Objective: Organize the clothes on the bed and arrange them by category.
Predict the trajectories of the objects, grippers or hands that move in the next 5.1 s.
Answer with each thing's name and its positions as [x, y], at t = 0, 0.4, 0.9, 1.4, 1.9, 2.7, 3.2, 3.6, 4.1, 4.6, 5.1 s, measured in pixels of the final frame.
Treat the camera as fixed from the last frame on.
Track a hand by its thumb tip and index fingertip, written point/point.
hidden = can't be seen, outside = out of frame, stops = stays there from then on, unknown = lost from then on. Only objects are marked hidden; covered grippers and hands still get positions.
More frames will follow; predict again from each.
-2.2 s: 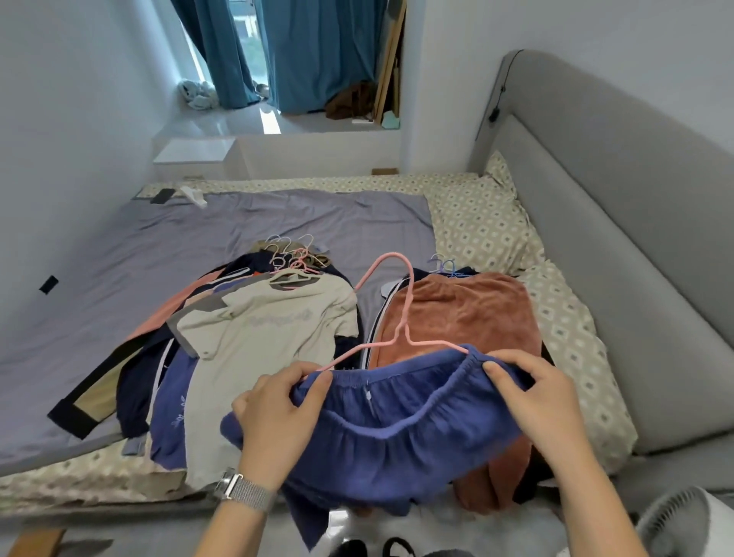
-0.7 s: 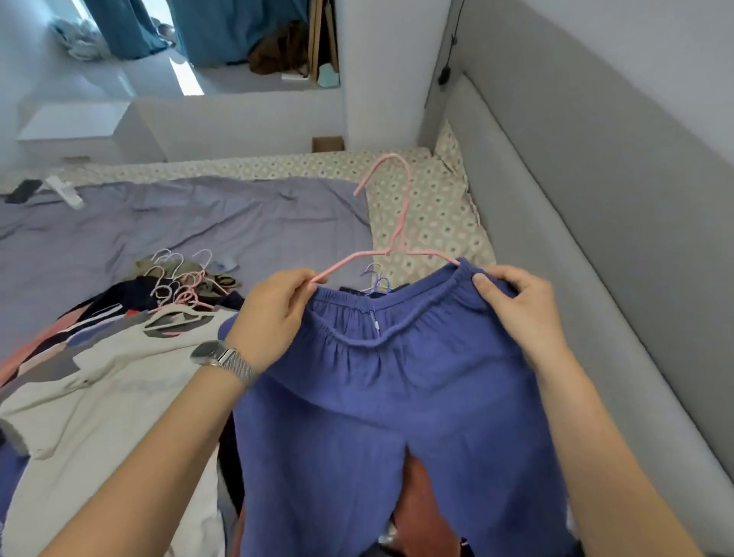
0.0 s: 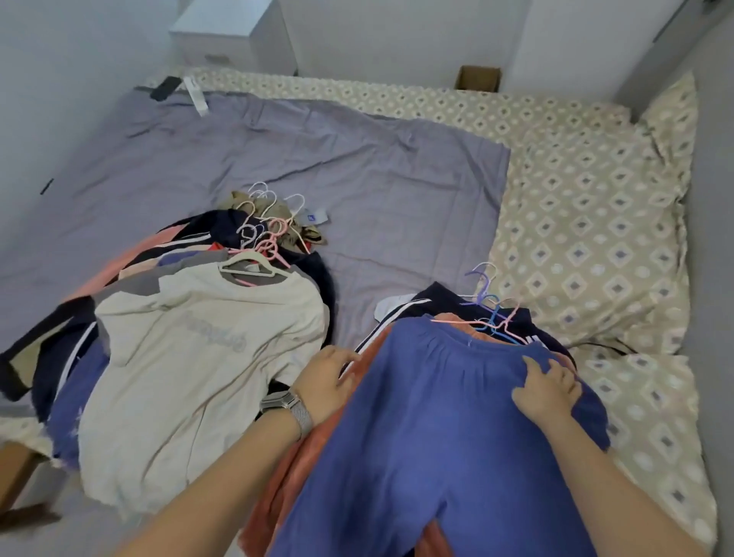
blue pants on pink hanger: [442, 454] [420, 439] stops
cream T-shirt on hanger: [201, 368] [201, 368] [201, 368] [201, 368] [201, 368] [201, 368] [208, 371] [171, 370] [52, 382] outside outside
left hand: [353, 372]/[357, 363] [265, 400]/[278, 383] [1, 481]/[31, 464] outside outside [143, 302]/[159, 288] [182, 282]/[203, 274] [137, 293]/[118, 297] outside outside outside
right hand: [519, 392]/[530, 360] [357, 417]/[339, 414] [178, 452]/[182, 441] [73, 451]/[91, 427] [88, 392]/[116, 369] [133, 346]/[165, 335] [169, 368]/[190, 359] [148, 377]/[160, 359] [105, 358]/[138, 320] outside outside

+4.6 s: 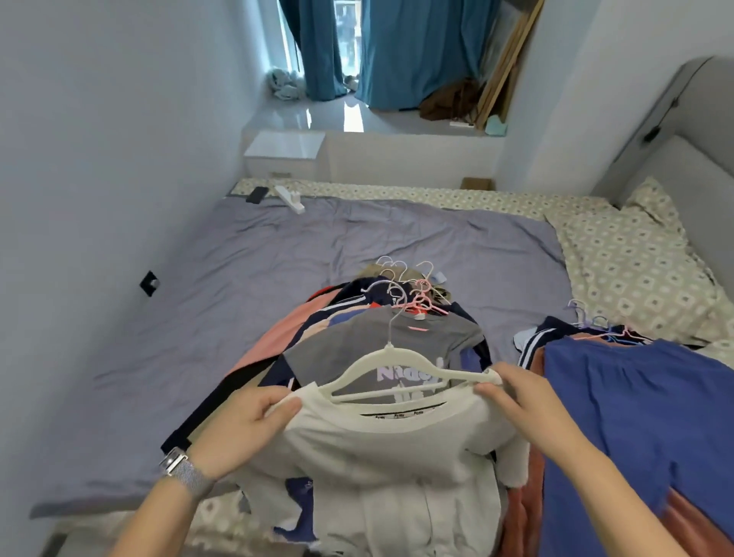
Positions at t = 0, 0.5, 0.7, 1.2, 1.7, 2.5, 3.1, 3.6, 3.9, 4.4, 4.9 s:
cream T-shirt on hanger: [390, 482] [269, 522] outside outside [79, 464] [184, 379] stops
gray bunny T-shirt on hanger: [367, 342] [367, 342] [367, 342] [367, 342] [367, 342] [367, 342] [367, 342] [367, 342] [407, 402] [408, 395] [410, 420]
left hand: [298, 398]/[282, 421] outside/[6, 536] outside outside outside [120, 283]/[117, 279] [229, 348]/[237, 343] [336, 350]/[334, 339] [352, 338]/[349, 327] [355, 324]/[354, 318] [341, 325]/[345, 334]
right hand: [475, 387]/[490, 399] [277, 387]/[282, 394] [125, 425]/[138, 431] [43, 441]/[31, 454] [102, 333]/[113, 338] [214, 284]/[223, 269] [321, 380]/[325, 373] [432, 355]/[440, 341] [448, 326]/[458, 314] [443, 315]/[454, 326] [452, 341]/[457, 343]

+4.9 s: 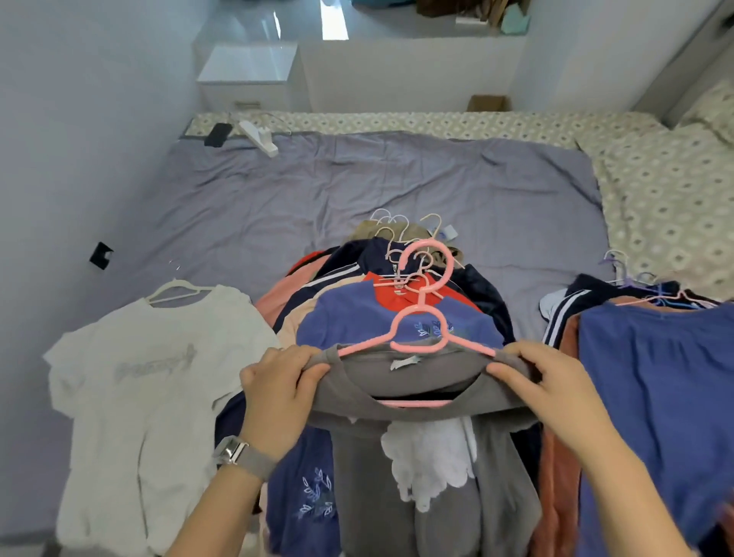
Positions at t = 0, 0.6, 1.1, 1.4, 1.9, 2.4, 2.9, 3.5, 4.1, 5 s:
gray bunny T-shirt on hanger: [424, 448] outside outside outside outside [131, 408] [145, 400] stops
blue floral top on hanger: [344, 327] [344, 327] [344, 327] [344, 327] [344, 327] [344, 327] [344, 327] [391, 405] [380, 410] outside
left hand: [319, 359]/[328, 364] outside unknown
right hand: [489, 368]/[496, 372] outside unknown

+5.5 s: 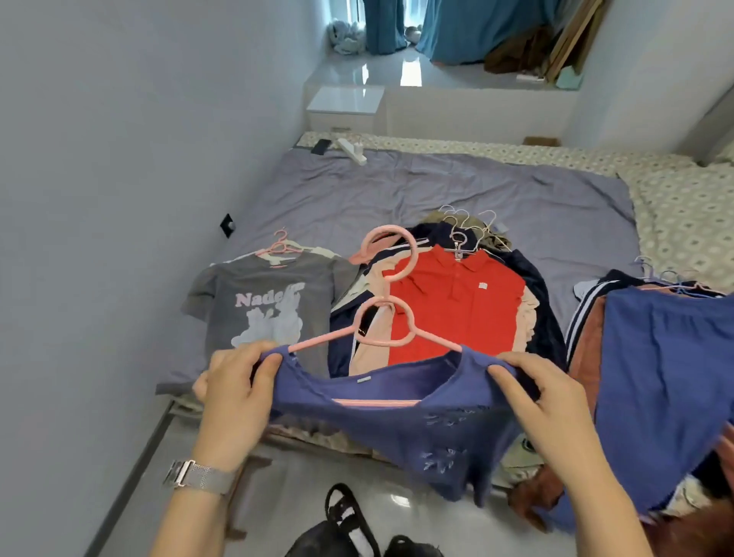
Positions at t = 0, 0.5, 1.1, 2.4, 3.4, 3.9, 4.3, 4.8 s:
blue floral top on hanger: [401, 419] [244, 442] [204, 326] [256, 317] stops
red polo shirt on hanger: [453, 304] [453, 304] [453, 304] [453, 304] [453, 304] [454, 321] [456, 317] [472, 310]
left hand: [274, 354]/[291, 352] [22, 388]/[47, 388] [88, 230]/[104, 231] [322, 267]/[330, 261] [436, 288]/[434, 283] [426, 293]/[422, 287] [435, 286]/[431, 281] [458, 236]/[445, 240]
right hand: [492, 371]/[485, 365] [301, 325]/[294, 325] [250, 233]/[243, 237] [388, 315]/[393, 308] [528, 297]/[525, 295] [489, 271]/[499, 267] [496, 264]/[493, 270] [525, 254]/[525, 260]

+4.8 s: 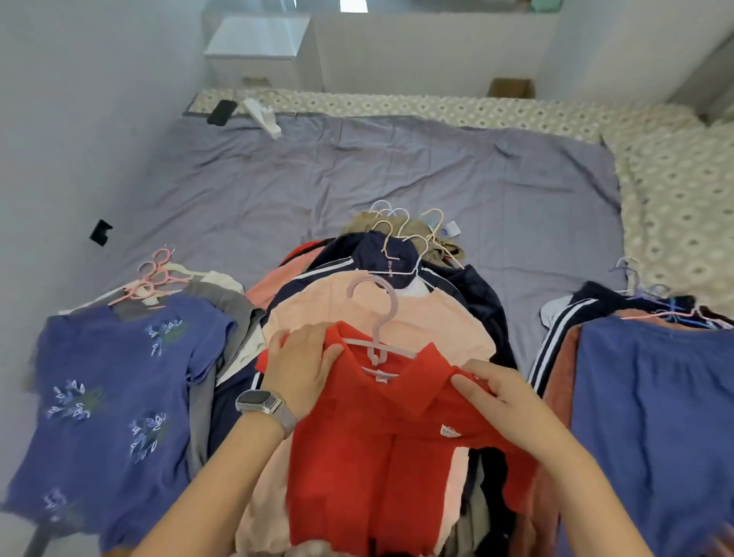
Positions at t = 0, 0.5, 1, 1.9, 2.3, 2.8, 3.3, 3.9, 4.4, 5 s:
red polo shirt on hanger: [378, 442] outside outside outside [75, 411] [125, 374] stops
peach T-shirt on hanger: [390, 316] [390, 316] [390, 316] [390, 316] [390, 316] [390, 316] [390, 316] [390, 316] [369, 381] [372, 399]
left hand: [342, 340]/[336, 324] outside outside outside outside [80, 350]/[99, 326] [218, 349]/[235, 327] [338, 352]/[328, 333] [316, 348]/[313, 335] [339, 310]/[332, 288]
right hand: [452, 377]/[449, 397] outside outside outside [34, 316]/[58, 311] [168, 411]/[183, 412] [353, 418]/[352, 411] [461, 342]/[463, 318] [440, 316]/[453, 321] [459, 337]/[498, 354]

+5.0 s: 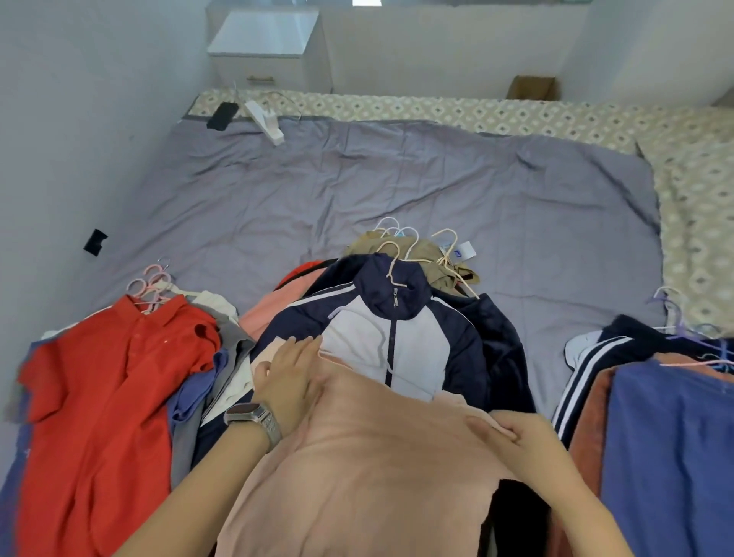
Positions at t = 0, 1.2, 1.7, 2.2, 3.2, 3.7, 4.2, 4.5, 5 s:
peach T-shirt on hanger: [367, 471] outside outside outside [121, 412] stops
navy and white jacket on hanger: [384, 339] [384, 339] [384, 339] [384, 339] [384, 339] [384, 339] [378, 406] [373, 405] [361, 458]
right hand: [472, 422]/[520, 445] outside unknown

